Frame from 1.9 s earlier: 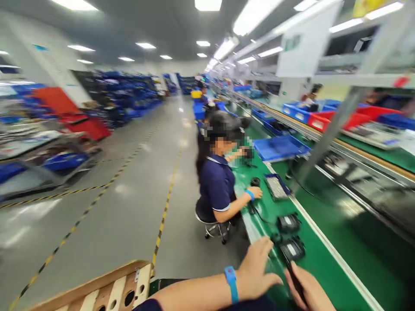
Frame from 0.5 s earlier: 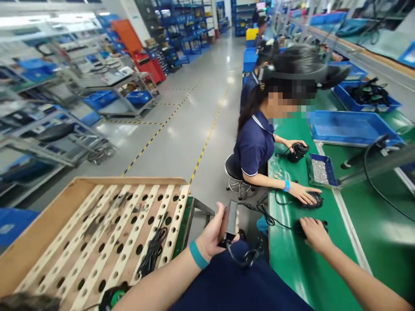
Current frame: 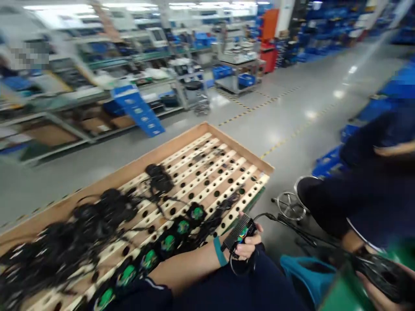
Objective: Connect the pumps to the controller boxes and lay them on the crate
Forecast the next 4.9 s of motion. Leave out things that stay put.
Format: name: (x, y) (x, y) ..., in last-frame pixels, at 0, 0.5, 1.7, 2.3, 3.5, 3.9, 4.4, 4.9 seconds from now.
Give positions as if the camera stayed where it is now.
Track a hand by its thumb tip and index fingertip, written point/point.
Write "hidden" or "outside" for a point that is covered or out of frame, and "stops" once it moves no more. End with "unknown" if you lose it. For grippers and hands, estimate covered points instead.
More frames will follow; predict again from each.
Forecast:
black controller box with green circuit board: (240, 235) (197, 221) (190, 199) (192, 191) (206, 199) (207, 197) (208, 198) (206, 203)
left hand: (245, 218)/(262, 228) (196, 211)/(211, 216) (178, 200)/(201, 182) (187, 190)/(191, 185) (217, 198)/(200, 192) (217, 197)/(198, 193) (218, 201)/(198, 194) (214, 210)/(203, 195)

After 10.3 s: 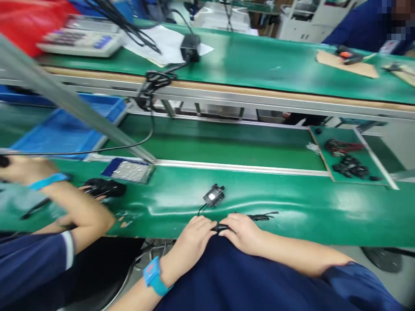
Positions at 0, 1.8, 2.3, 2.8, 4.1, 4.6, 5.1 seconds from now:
black pump with cable: (214, 195) (208, 206) (204, 206) (205, 202) (206, 202) hidden hidden
left hand: (214, 231)/(219, 228) (199, 238)/(192, 246) (189, 246)/(191, 250) (188, 240)/(192, 242) unknown

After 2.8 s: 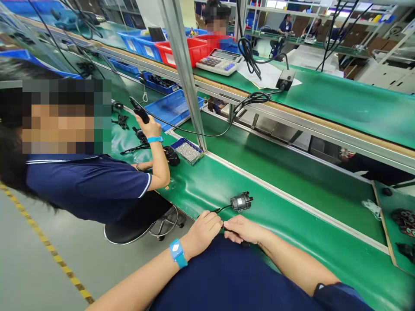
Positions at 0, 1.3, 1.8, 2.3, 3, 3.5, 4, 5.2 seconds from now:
black controller box with green circuit board: hidden hidden (174, 264) hidden hidden hidden hidden outside
right hand: (223, 224)/(227, 238) (239, 184)/(238, 192) unknown

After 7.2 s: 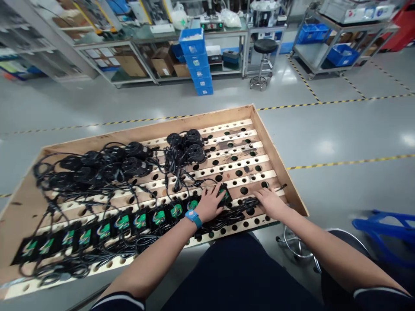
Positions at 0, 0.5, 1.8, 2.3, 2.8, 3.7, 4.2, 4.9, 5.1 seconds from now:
black controller box with green circuit board: (222, 195) (224, 199) (210, 201) (229, 204) hidden hidden hidden hidden hidden
left hand: (220, 207)/(226, 192) (223, 213)/(226, 194) (178, 220)/(176, 197) unknown
right hand: (261, 203)/(253, 196) (260, 209)/(254, 206) (205, 212)/(213, 191) outside outside outside outside outside outside

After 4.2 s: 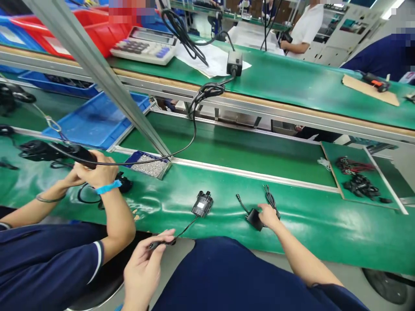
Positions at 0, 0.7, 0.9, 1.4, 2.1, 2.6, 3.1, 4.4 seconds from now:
left hand: (162, 242)/(163, 241) (189, 245)/(196, 235) (192, 247)/(194, 241) (193, 253)/(200, 242) (201, 249)/(208, 244) (203, 241)/(201, 243) (209, 243)/(203, 250) (193, 244)/(193, 251)
right hand: (259, 214)/(255, 208) (208, 237)/(204, 237) (208, 241)/(204, 240) (211, 246)/(209, 245) (215, 247)/(213, 244) unknown

